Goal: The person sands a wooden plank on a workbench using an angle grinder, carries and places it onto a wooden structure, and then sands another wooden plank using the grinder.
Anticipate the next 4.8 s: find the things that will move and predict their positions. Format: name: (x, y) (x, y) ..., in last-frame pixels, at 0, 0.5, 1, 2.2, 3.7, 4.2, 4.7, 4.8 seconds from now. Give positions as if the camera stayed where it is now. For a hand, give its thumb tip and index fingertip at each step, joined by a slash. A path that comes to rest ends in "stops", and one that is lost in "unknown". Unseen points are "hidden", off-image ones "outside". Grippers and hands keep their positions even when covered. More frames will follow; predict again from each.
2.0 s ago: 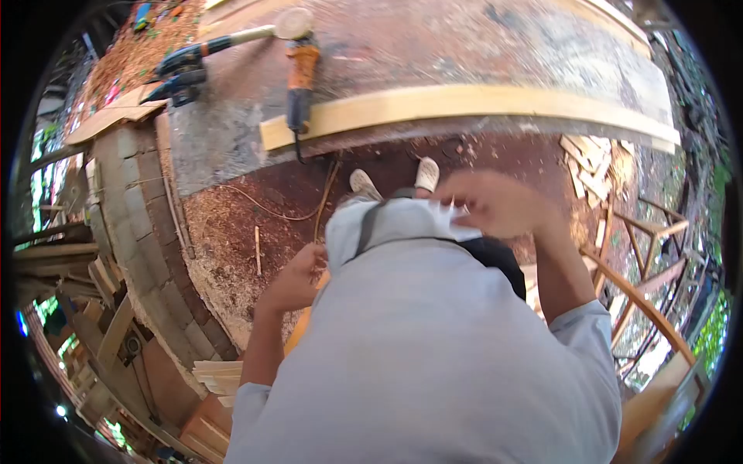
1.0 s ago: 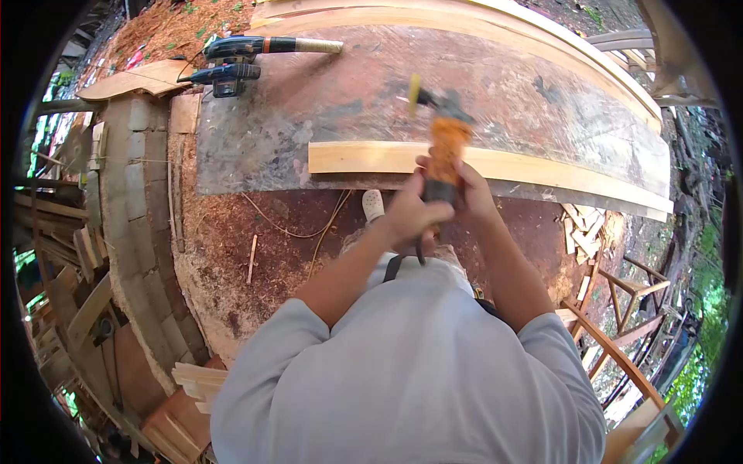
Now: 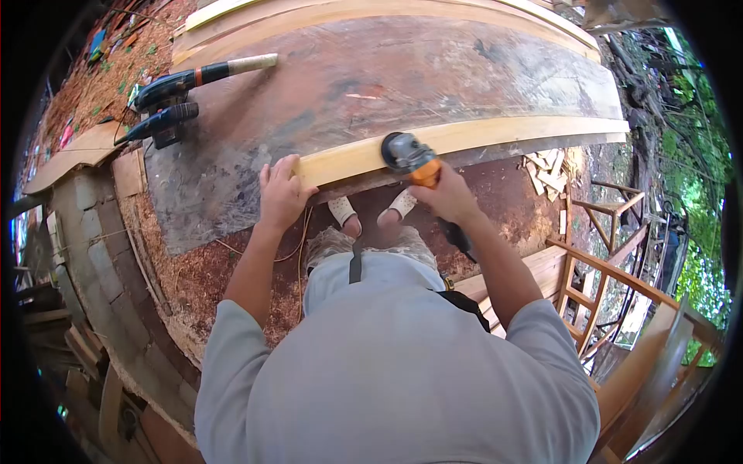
orange and black angle grinder: (423, 169) (404, 152) (536, 130) (464, 154) (564, 145) (514, 140) (560, 132) (567, 131)
left hand: (313, 192)/(298, 182) (263, 155)/(249, 153) (372, 126)/(355, 133) (325, 132)/(311, 125) (458, 154)/(445, 140) (368, 174)/(368, 156) (452, 121)/(433, 124) (462, 115)/(442, 117)
right hand: (412, 190)/(427, 167) (385, 181)/(398, 167) (514, 144)/(517, 140) (419, 184)/(430, 170) (536, 153)/(535, 151) (472, 170)/(479, 162) (538, 146)/(538, 146) (547, 144)/(547, 144)

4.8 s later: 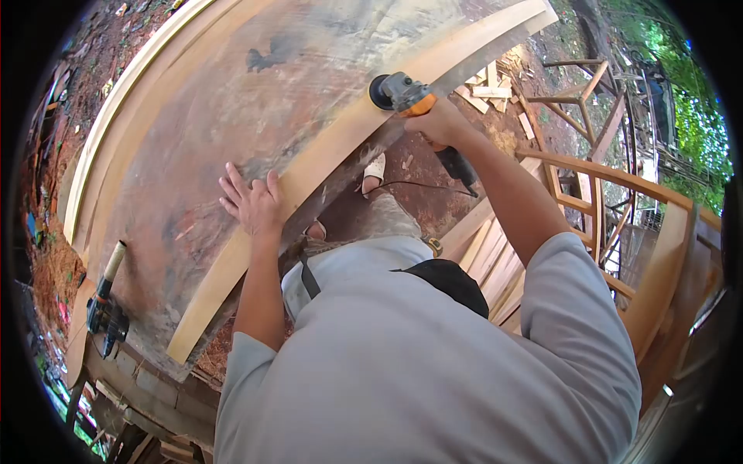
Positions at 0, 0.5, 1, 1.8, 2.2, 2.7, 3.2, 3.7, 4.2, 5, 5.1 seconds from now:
orange and black angle grinder: (416, 102) (486, 48) (370, 131) (474, 77) (522, 42) (457, 85) (338, 162) (465, 49) (519, 23) (433, 78) (465, 61)
long pale wooden plank: (342, 133) (342, 133) (342, 133) (342, 133) (342, 133) (342, 133) (368, 109) (382, 89) (356, 115) stops
left hand: (271, 176)/(260, 185) (273, 170)/(261, 187) (261, 179)/(256, 177) (289, 138)/(274, 136) (290, 138)/(273, 139) (321, 156)/(301, 148) (272, 242)/(256, 231) (297, 155)/(279, 160) (349, 85)/(333, 100) (314, 83)/(309, 84) (337, 74)/(326, 83)
right hand: (407, 124)/(414, 115) (472, 53)/(473, 53) (371, 153)/(381, 143) (466, 91)/(469, 89) (508, 44)/(510, 47) (452, 99)/(456, 97) (354, 187)/(358, 159) (464, 65)/(465, 63) (507, 25)/(510, 27) (444, 99)/(443, 91) (471, 82)/(471, 79)

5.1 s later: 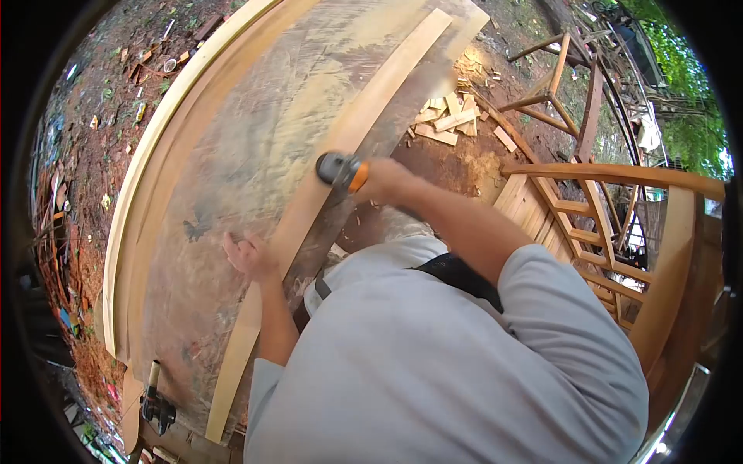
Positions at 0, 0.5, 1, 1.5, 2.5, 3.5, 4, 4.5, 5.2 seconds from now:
orange and black angle grinder: (351, 174) (452, 53) (442, 58) (356, 136) (437, 44) (465, 22) (455, 51) (364, 108) (469, 17)
left hand: (248, 232)/(248, 235) (271, 184)/(263, 195) (272, 184)/(266, 198) (263, 188)/(261, 195) (278, 161)/(270, 176) (299, 135)/(289, 156) (298, 135)/(290, 153) (262, 178)/(244, 192) (341, 184)/(306, 197)
right hand: (359, 201)/(366, 189) (445, 61)/(444, 60) (431, 67)/(428, 64) (374, 156)/(374, 145) (439, 55)/(438, 53) (463, 31)/(460, 29) (448, 60)/(446, 57) (390, 121)/(384, 114) (461, 20)/(464, 23)

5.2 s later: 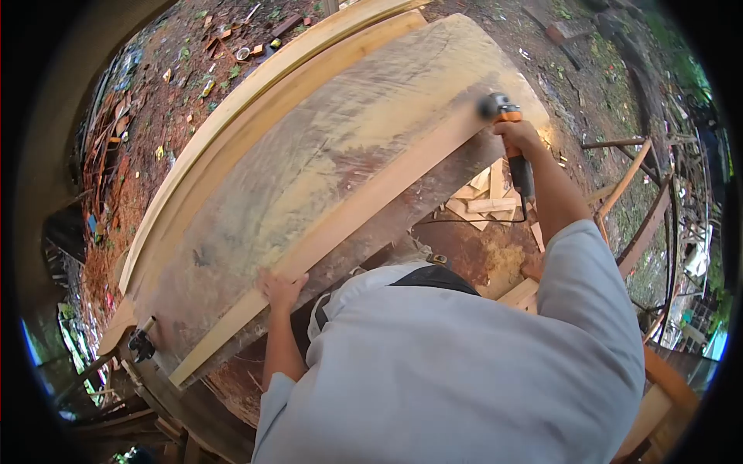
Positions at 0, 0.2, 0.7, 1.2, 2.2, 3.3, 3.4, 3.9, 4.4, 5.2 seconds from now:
orange and black angle grinder: (509, 125) (516, 149) (394, 232) (327, 238) (221, 289) (180, 373) (176, 374) (170, 358) stops
long pale wooden plank: (342, 220) (342, 220) (342, 220) (342, 220) (311, 253) (226, 333) (226, 333) (226, 333) (247, 331) (247, 395)
left hand: (306, 278)/(281, 272) (318, 267)/(302, 255) (372, 275)/(364, 278) (353, 287)/(350, 257) (249, 295)/(245, 300) (196, 376)/(196, 379) (191, 380)/(190, 383) (188, 375)/(181, 374) (200, 373)/(192, 363) (143, 403)/(138, 394)
right hand: (496, 130)/(501, 132) (510, 138)/(510, 140) (409, 203)/(398, 209) (339, 210)/(329, 209) (435, 192)/(422, 162) (398, 368)/(406, 359) (395, 379)/(402, 373) (353, 425)/(353, 424) (304, 394)/(310, 389) (219, 414)/(218, 405)

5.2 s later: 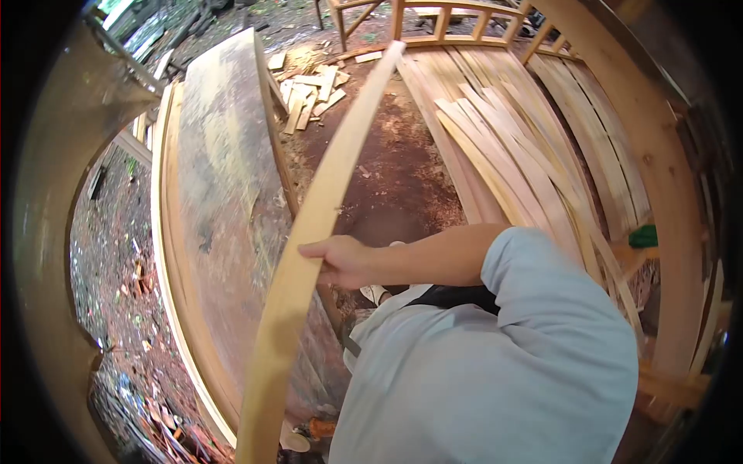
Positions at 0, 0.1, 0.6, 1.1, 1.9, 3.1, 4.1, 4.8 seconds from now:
long pale wooden plank: (318, 220) (337, 228) (428, 198) (540, 210) (605, 277) hidden hidden hidden
long tan wooden plank: hidden hidden hidden hidden hidden hidden (174, 283) (181, 226)
left hand: (271, 463)/(251, 452) (265, 439)/(244, 424) (389, 306)/(374, 302) (574, 270)/(565, 269) (619, 333)/(620, 331) (461, 293)/(450, 289) (212, 331)/(207, 336) (201, 317)/(202, 325)
right hand: (300, 248)/(294, 250) (336, 223)/(332, 224) (450, 292)/(446, 278) (521, 382)/(519, 384) (639, 360)/(639, 356) (623, 351)/(623, 346) (409, 160)/(410, 156) (265, 98)/(266, 100)

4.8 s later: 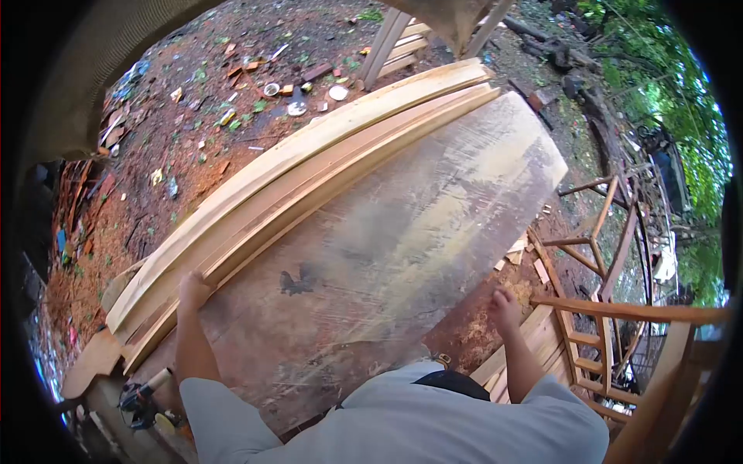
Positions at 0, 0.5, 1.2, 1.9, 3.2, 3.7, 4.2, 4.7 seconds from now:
orange and black angle grinder: (180, 429) (180, 429) (180, 429) (184, 429) (331, 412) (273, 434) (230, 447) (239, 438)
long tan wooden plank: (304, 191) (240, 218) (358, 314) (355, 305) stops
left hand: (208, 288)/(201, 288) (242, 230)/(233, 231) (283, 399)/(271, 388) (205, 443)/(194, 439) (280, 436)/(267, 428) (246, 458)/(243, 453) (227, 450)/(245, 446) (234, 442)/(256, 438)
right hand: (493, 293)/(491, 290) (393, 128)/(354, 126) (454, 238)/(453, 238) (368, 418)/(365, 408) (331, 413)/(329, 402) (275, 439)/(281, 427) (231, 453)/(236, 442) (244, 443)/(250, 429)

